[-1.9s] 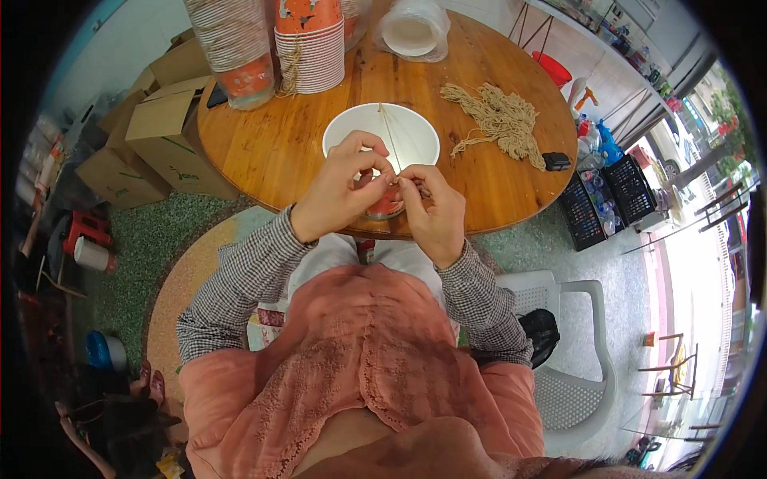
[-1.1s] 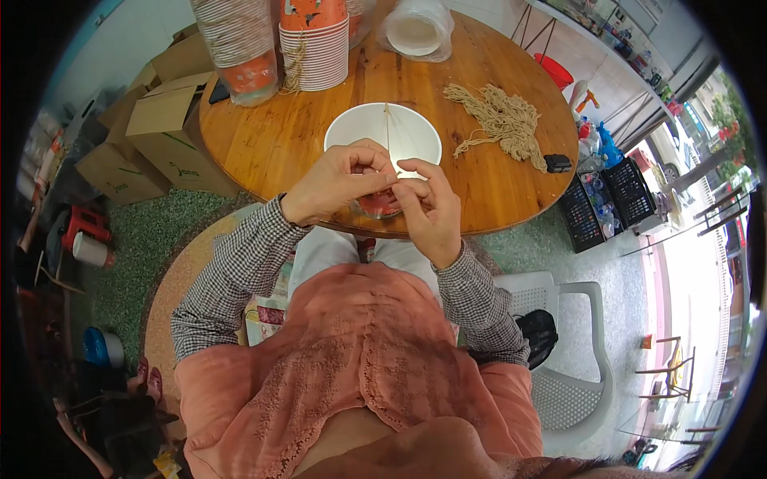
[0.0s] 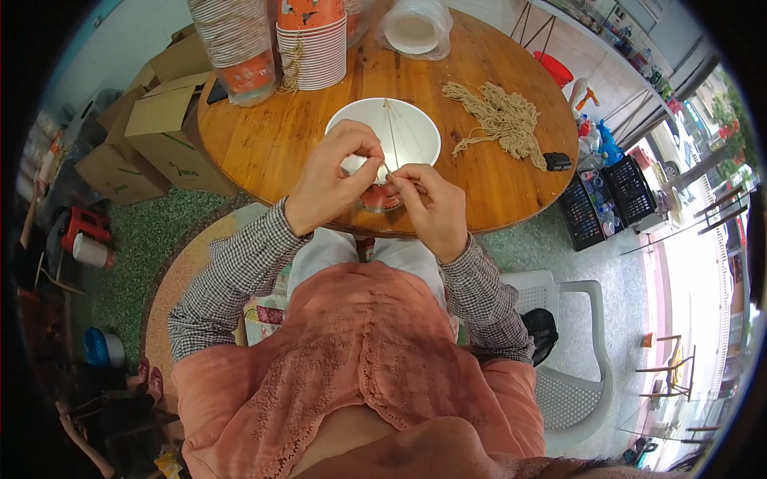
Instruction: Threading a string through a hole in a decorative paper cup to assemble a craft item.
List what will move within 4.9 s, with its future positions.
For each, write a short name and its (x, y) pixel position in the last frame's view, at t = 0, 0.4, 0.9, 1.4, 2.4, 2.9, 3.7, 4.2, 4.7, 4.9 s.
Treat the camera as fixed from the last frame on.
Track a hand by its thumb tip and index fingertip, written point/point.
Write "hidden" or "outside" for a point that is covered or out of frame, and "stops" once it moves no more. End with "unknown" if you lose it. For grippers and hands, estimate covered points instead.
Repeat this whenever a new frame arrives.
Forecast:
orange Halloween paper cup: (383, 146) (387, 145) (385, 140) (386, 140) (404, 142) (390, 122) outside outside stops
piece of twine: (393, 141) (396, 144) (399, 136) (403, 130) (463, 134) (403, 153) outside (298, 37) stops
left hand: (379, 164)/(381, 157) (367, 159)/(366, 154) (398, 184)/(408, 164) (396, 177)/(390, 175) (404, 175)/(404, 168) (366, 141)/(371, 132) (336, 53)/(334, 44) (357, 108)/(359, 106) stops
right hand: (400, 182)/(398, 175) (411, 188)/(406, 177) (420, 177)/(416, 172) (411, 185)/(408, 158) (502, 130)/(496, 115) (434, 196)/(422, 173) outside outside outside (447, 55)/(448, 53)

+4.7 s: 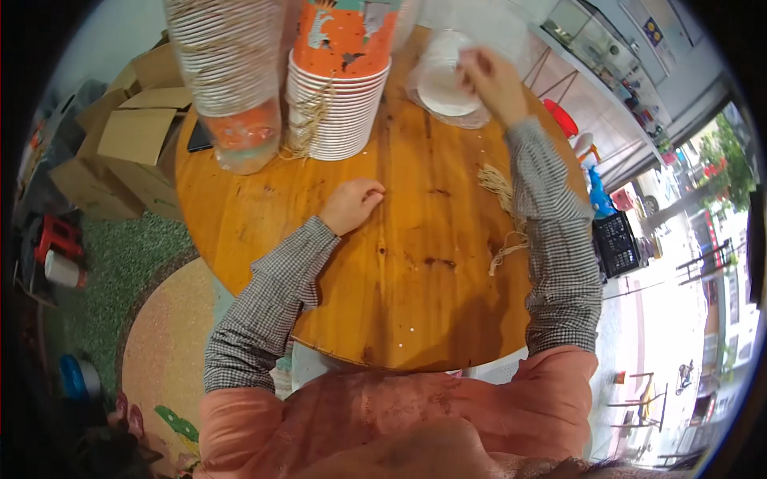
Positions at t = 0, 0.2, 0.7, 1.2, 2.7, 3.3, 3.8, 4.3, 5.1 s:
orange Halloween paper cup: (447, 90) (447, 90) (447, 90) (452, 95) (462, 174) (441, 175) (448, 123) (458, 170) (441, 160)
stack of paper cups in a plastic sleeve: (447, 75) (447, 75) (452, 75) (456, 74) (469, 113) (456, 112) (467, 72) (461, 107) (478, 104)
left hand: (382, 195)/(381, 188) (386, 196)/(384, 190) (380, 201)/(379, 196) (391, 197)/(391, 192) (405, 124)/(409, 139) (392, 147)/(389, 142) (423, 138)/(422, 132) (388, 132)/(373, 127) (419, 78)/(434, 91)
right hand: (462, 60)/(461, 55) (485, 128)/(485, 124) (466, 108)/(476, 106) (479, 100)/(506, 94) (496, 183)/(496, 162) (487, 160)/(481, 161) (483, 154)/(488, 142) (501, 133)/(497, 134) (488, 166)/(490, 141)

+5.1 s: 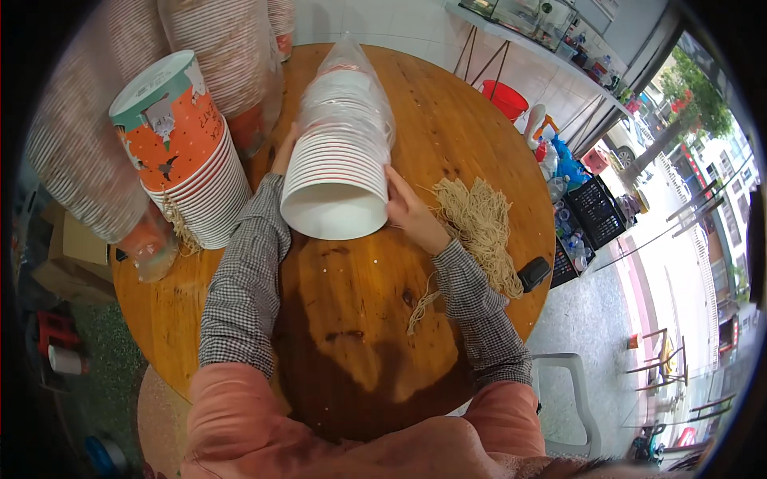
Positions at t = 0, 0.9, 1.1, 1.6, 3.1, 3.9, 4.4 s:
orange Halloween paper cup: (334, 208) (325, 210) (318, 203) (318, 203) (334, 193) (291, 340) (300, 382)
piece of twine: hidden hidden hidden hidden hidden (421, 313) (386, 377)
left hand: (297, 117)/(322, 123) (282, 168)/(305, 166) (266, 207)/(278, 207) (287, 213)/(284, 220) (307, 214)/(298, 214) (296, 342)/(296, 340) (323, 401)/(321, 404)
right hand: (385, 203)/(387, 167) (398, 150)/(403, 141) (421, 196)/(422, 187) (401, 224)/(400, 220) (389, 208)/(382, 208) (357, 306)/(355, 302) (340, 404)/(338, 400)

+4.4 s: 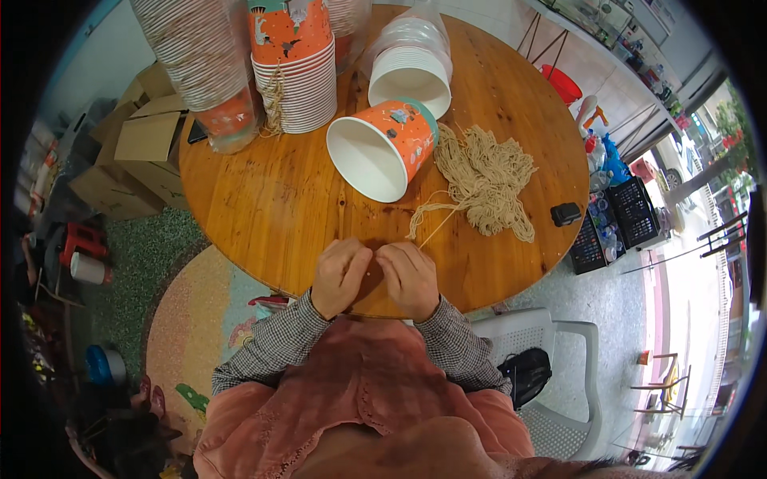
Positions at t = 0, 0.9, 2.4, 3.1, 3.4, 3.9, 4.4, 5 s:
orange Halloween paper cup: (383, 147) (383, 147) (383, 147) (383, 147) (383, 147) (398, 165) (360, 162) (376, 169)
piece of twine: (431, 235) (423, 222) (436, 218) (435, 217) (453, 216) (462, 194) (432, 206) (439, 195)
left hand: (370, 249)/(366, 258) (377, 246)/(373, 252) (371, 246)/(371, 240) (373, 239)/(376, 234) (384, 219)/(380, 205) (372, 218)/(377, 206) (370, 202)/(370, 182) (359, 229)/(360, 216)
right hand: (383, 259)/(385, 249) (479, 184)/(484, 171) (385, 250)/(389, 245) (389, 241)/(390, 238) (411, 228)/(411, 226) (424, 192)/(425, 187) (390, 226)/(392, 222) (393, 210)/(398, 205)

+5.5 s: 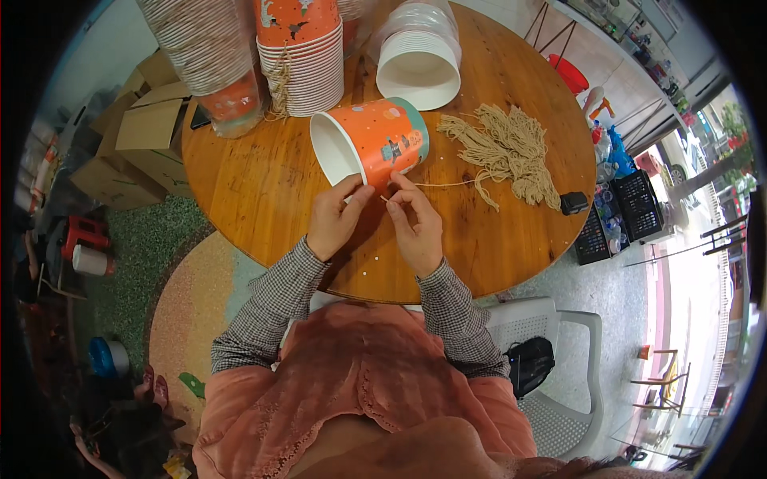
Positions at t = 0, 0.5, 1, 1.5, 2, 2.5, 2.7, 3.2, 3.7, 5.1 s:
orange Halloween paper cup: (369, 144) (379, 155) (359, 161) (372, 155) (371, 157) (357, 157) (347, 156) (349, 154) (303, 164) (330, 155)
piece of twine: (439, 186) (443, 181) (438, 184) (440, 186) (439, 182) (437, 184) (434, 188) (437, 188) (420, 216) (386, 233)
left hand: (374, 194)/(371, 183) (355, 214)/(355, 205) (351, 200)/(353, 186) (365, 200)/(367, 181) (371, 211)/(368, 183) (363, 208)/(371, 201) (365, 198)/(373, 195) (373, 207)/(376, 203) (373, 197)/(374, 189) (388, 197)/(385, 194)
right hand: (394, 203)/(397, 198) (399, 201)/(403, 196) (395, 210)/(397, 205) (392, 210)/(396, 205) (384, 205)/(387, 201) (382, 209)/(386, 198) (379, 214)/(384, 193) (388, 211)/(393, 191) (377, 234)/(379, 217) (397, 205)/(402, 195)

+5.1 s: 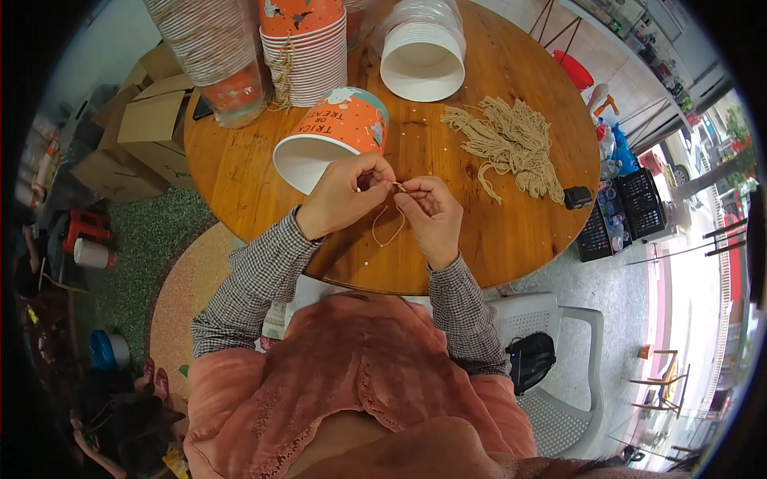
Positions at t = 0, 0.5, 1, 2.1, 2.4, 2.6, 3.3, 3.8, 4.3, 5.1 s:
orange Halloween paper cup: (332, 139) (329, 142) (326, 143) (323, 144) (324, 145) (321, 146) (323, 149) (323, 148) (321, 150) (327, 154)
piece of twine: (388, 223) (403, 218) (384, 227) (372, 223) (370, 225) (370, 226) (369, 225) (371, 224) (371, 223) (355, 220)
left hand: (391, 186)/(388, 183) (380, 188)/(380, 177) (377, 194)/(379, 194) (357, 191)/(358, 195) (357, 200)/(357, 195) (356, 204)/(357, 195) (352, 203)/(361, 204) (360, 205)/(365, 205) (364, 206)/(363, 201) (348, 227)/(338, 206)
right hand: (399, 194)/(405, 185) (425, 187)/(429, 185) (387, 202)/(389, 195) (368, 200)/(370, 199) (368, 208)/(370, 205) (370, 207)/(371, 206) (367, 207)/(366, 201) (374, 211)/(375, 198) (383, 207)/(385, 200) (371, 228)/(370, 227)

